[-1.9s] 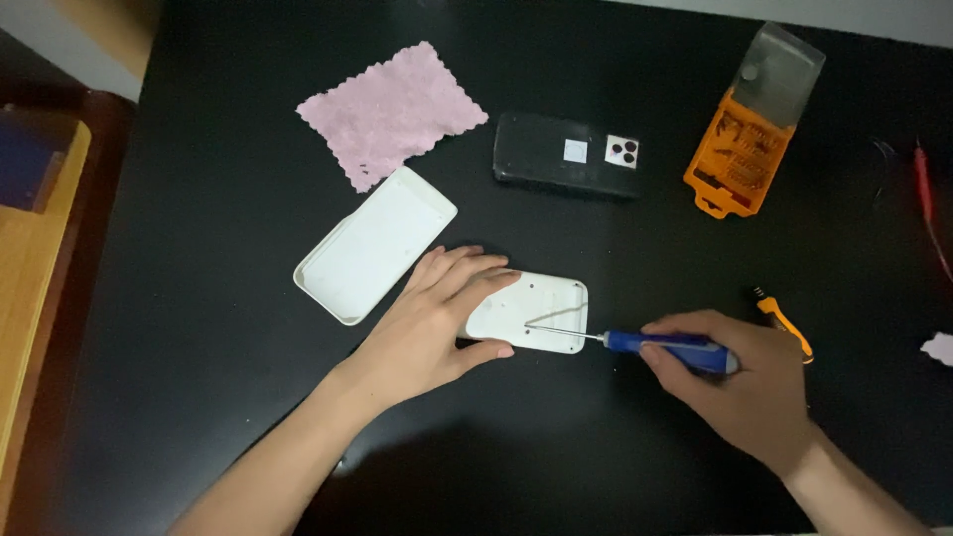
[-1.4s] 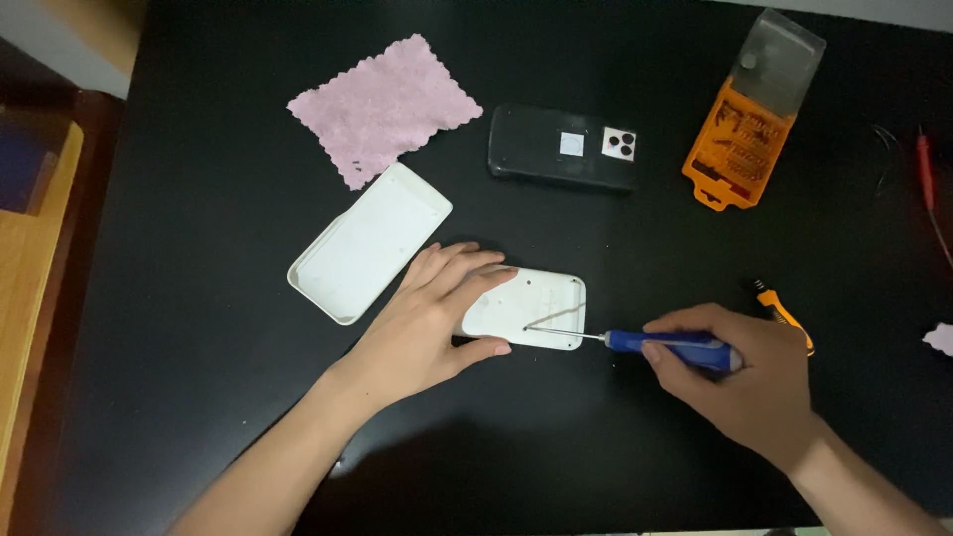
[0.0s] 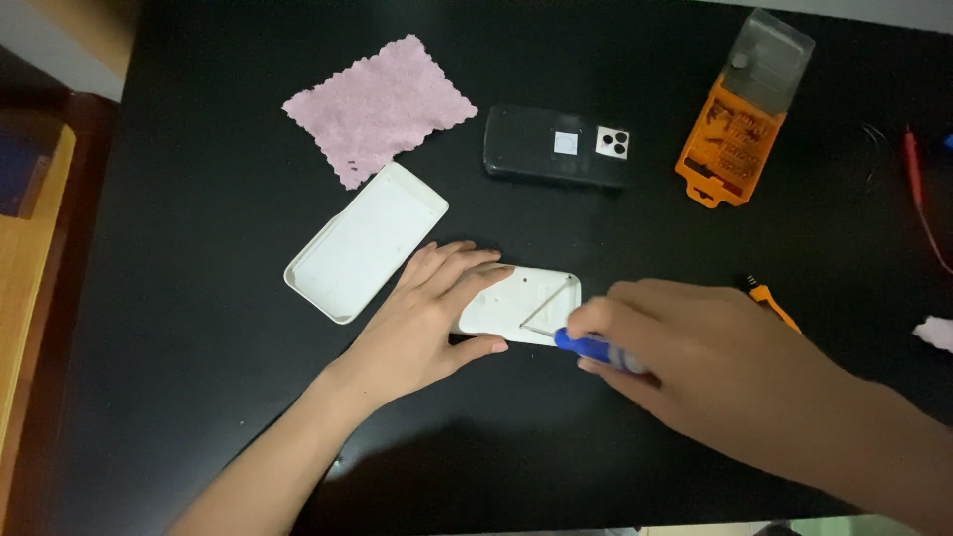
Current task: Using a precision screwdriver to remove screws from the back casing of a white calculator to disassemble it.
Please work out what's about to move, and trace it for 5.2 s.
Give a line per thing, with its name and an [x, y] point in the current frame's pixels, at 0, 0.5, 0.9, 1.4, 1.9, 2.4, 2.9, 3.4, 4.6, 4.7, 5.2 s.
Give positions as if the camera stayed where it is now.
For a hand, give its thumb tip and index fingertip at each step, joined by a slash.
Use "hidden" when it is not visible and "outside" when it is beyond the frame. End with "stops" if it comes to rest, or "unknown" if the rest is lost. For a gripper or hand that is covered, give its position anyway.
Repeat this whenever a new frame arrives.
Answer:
blue and grey screwdriver: [588, 347] [564, 335] [572, 335] [570, 338] [571, 326] [585, 319] [600, 308] [492, 190] [480, 173] [493, 171] [634, 224]
left hand: [502, 346]/[510, 271] [503, 345]/[511, 269] [504, 345]/[511, 271] [503, 343]/[510, 270] [502, 346]/[511, 271] [503, 343]/[510, 271] [503, 344]/[512, 272] [504, 339]/[507, 274] [375, 206]/[360, 175] [379, 208]/[362, 173] [375, 209]/[365, 185]
right hand: [598, 376]/[584, 345] [572, 355]/[581, 336] [564, 385]/[617, 343] [573, 386]/[631, 346] [661, 347]/[597, 326] [603, 352]/[638, 321] [623, 332]/[640, 303] [480, 196]/[486, 177] [463, 167]/[468, 163] [476, 169]/[481, 160] [641, 225]/[640, 219]

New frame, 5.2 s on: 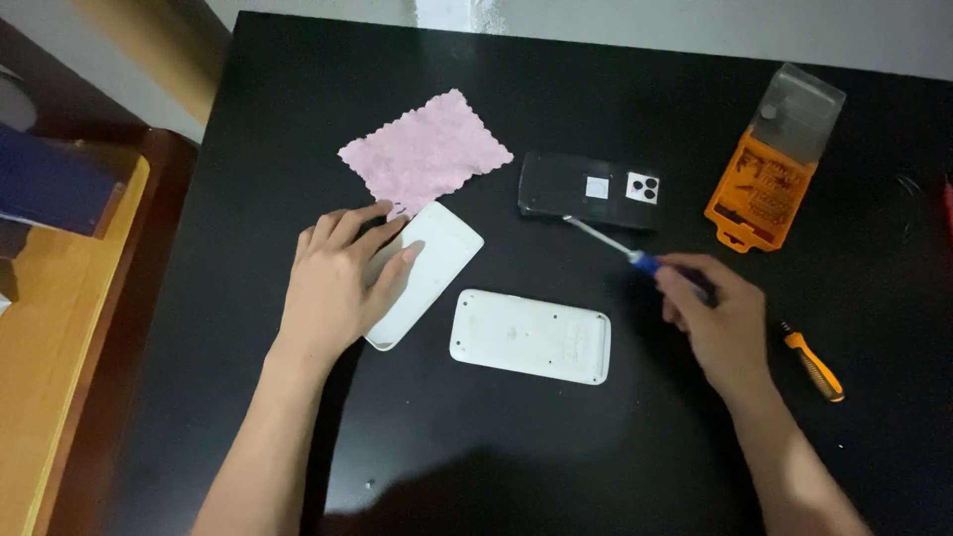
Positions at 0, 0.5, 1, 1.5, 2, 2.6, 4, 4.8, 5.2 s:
blue and grey screwdriver: [658, 271] [710, 292] [674, 317] [662, 320] [641, 280] [619, 273] [637, 263] stops
left hand: [412, 251]/[403, 228] [517, 354]/[525, 301] [532, 376]/[538, 299] stops
right hand: [665, 272]/[664, 265] [719, 293]/[725, 277] [676, 319]/[673, 301] [658, 324]/[662, 307] [634, 280]/[637, 273] [594, 282]/[618, 265] [618, 262]/[632, 256] [610, 264]/[629, 254] [608, 270]/[625, 260]

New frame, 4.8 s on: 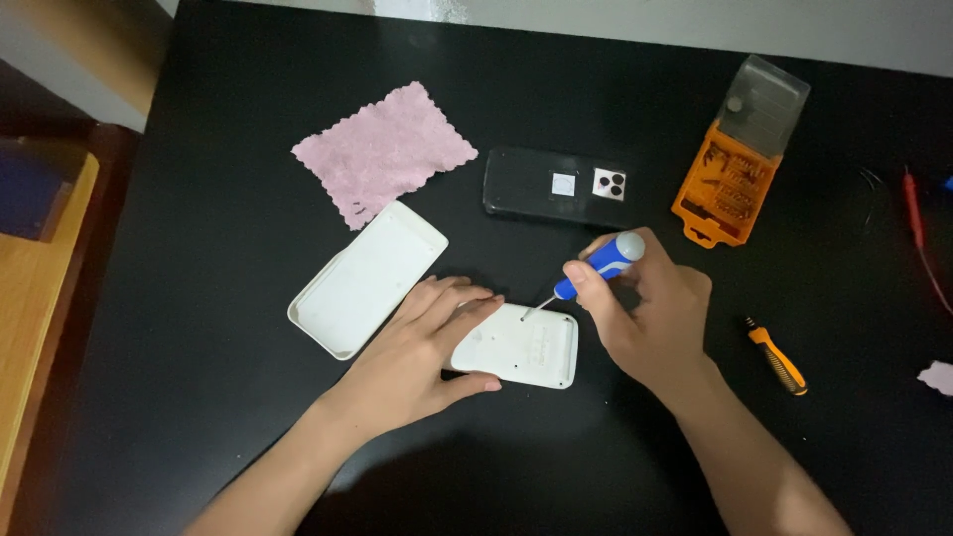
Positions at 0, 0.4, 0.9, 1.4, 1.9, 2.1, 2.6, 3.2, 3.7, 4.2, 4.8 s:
blue and grey screwdriver: [593, 268] [593, 273] [579, 301] [581, 306] [569, 302] [569, 307] [580, 297] [579, 305] [575, 295] [594, 290] [586, 282]
right hand: [571, 269]/[591, 258] [569, 276]/[587, 265] [541, 312]/[585, 286] [560, 336]/[564, 303] [565, 326]/[557, 274] [564, 332]/[562, 276] [609, 307]/[578, 268] [596, 315]/[573, 282] [584, 297]/[603, 269] [599, 300]/[590, 276] [565, 299]/[594, 268]

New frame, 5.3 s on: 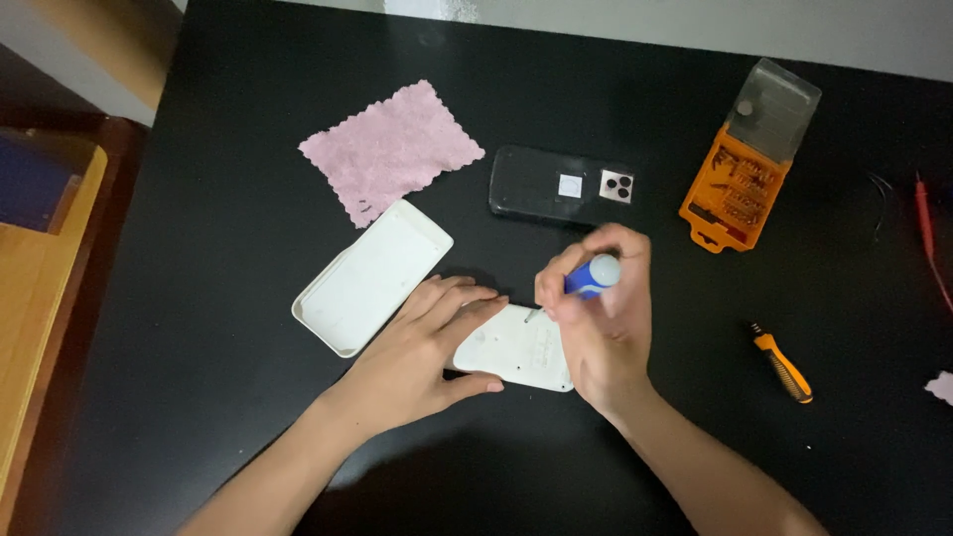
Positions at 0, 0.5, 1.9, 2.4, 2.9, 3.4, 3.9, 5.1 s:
blue and grey screwdriver: [584, 280] [559, 273] [562, 298] [554, 291] [561, 288] [558, 276] [529, 252] [253, 140]
left hand: [502, 387]/[506, 303] [503, 389]/[507, 302] [626, 350]/[582, 286] [597, 336]/[585, 275] [574, 310]/[603, 278] [573, 296]/[607, 258] [553, 264]/[559, 216] [208, 98]/[205, 75]
right hand: [559, 298]/[586, 254] [583, 273]/[533, 257] [547, 325]/[564, 287] [539, 320]/[558, 291] [530, 328]/[532, 286] [544, 310]/[543, 279] [579, 267]/[555, 250] [535, 261]/[524, 258]

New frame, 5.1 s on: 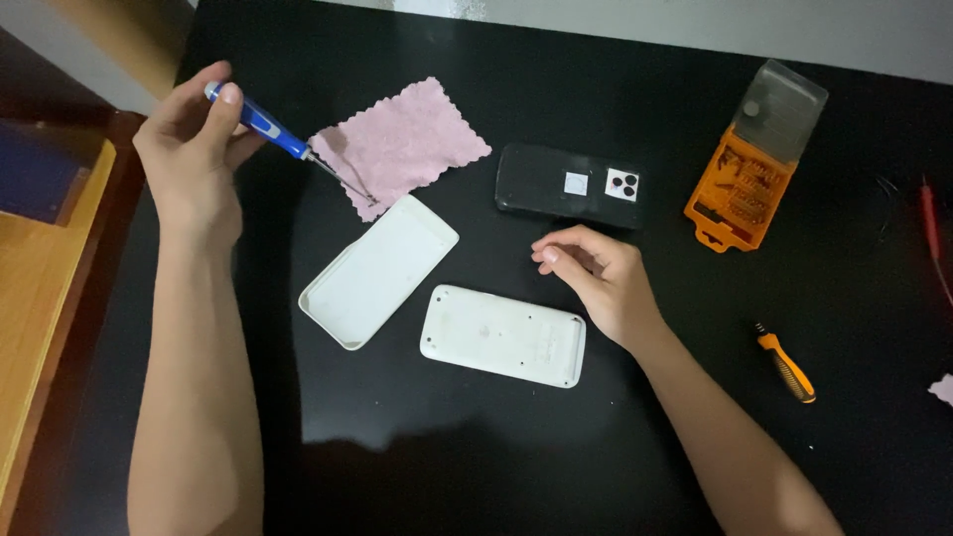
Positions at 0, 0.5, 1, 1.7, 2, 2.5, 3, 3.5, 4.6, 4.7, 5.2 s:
blue and grey screwdriver: [274, 131] [270, 123] [290, 119] [272, 114] [270, 111] [297, 125] [634, 282] [679, 301] [703, 323] [705, 331] [676, 336]
white calculator: [503, 337] [503, 337] [503, 337] [503, 337] [503, 337] [503, 337] [503, 337] [540, 366] [516, 362] [506, 356] [504, 354]
left hand: [233, 89]/[230, 67] [231, 86]/[222, 51] [283, 89]/[260, 46] [263, 81]/[238, 50] [268, 74]/[242, 49] [304, 105]/[279, 45] [520, 338]/[535, 189] [478, 390]/[517, 293] [506, 400]/[520, 319] [498, 399]/[510, 312] [499, 393]/[509, 311]
right hand: [547, 253]/[536, 251] [541, 255]/[529, 247] [406, 228]/[384, 197] [395, 232]/[375, 196] [393, 229]/[377, 200] [449, 196]/[436, 167] [604, 300]/[614, 266] [703, 298]/[718, 271] [712, 317]/[742, 291] [710, 319]/[741, 300] [662, 332]/[690, 308]

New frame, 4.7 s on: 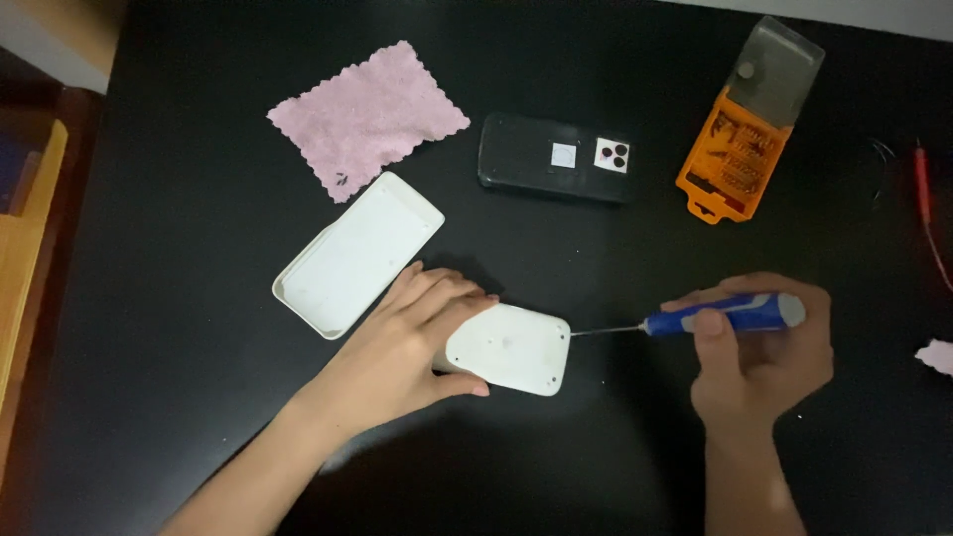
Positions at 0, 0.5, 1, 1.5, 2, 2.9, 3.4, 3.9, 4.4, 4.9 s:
blue and grey screwdriver: [700, 317] [670, 323] [648, 349] [629, 351] [645, 353] [637, 348] [649, 345] [645, 344] [657, 348] [647, 339]
right hand: [706, 306]/[738, 283] [655, 320]/[684, 293] [610, 348]/[649, 325] [591, 368]/[612, 330] [672, 391]/[688, 338] [691, 391]/[661, 358] [720, 366]/[710, 322] [698, 367]/[708, 331] [717, 369]/[744, 341] [701, 350]/[711, 327]

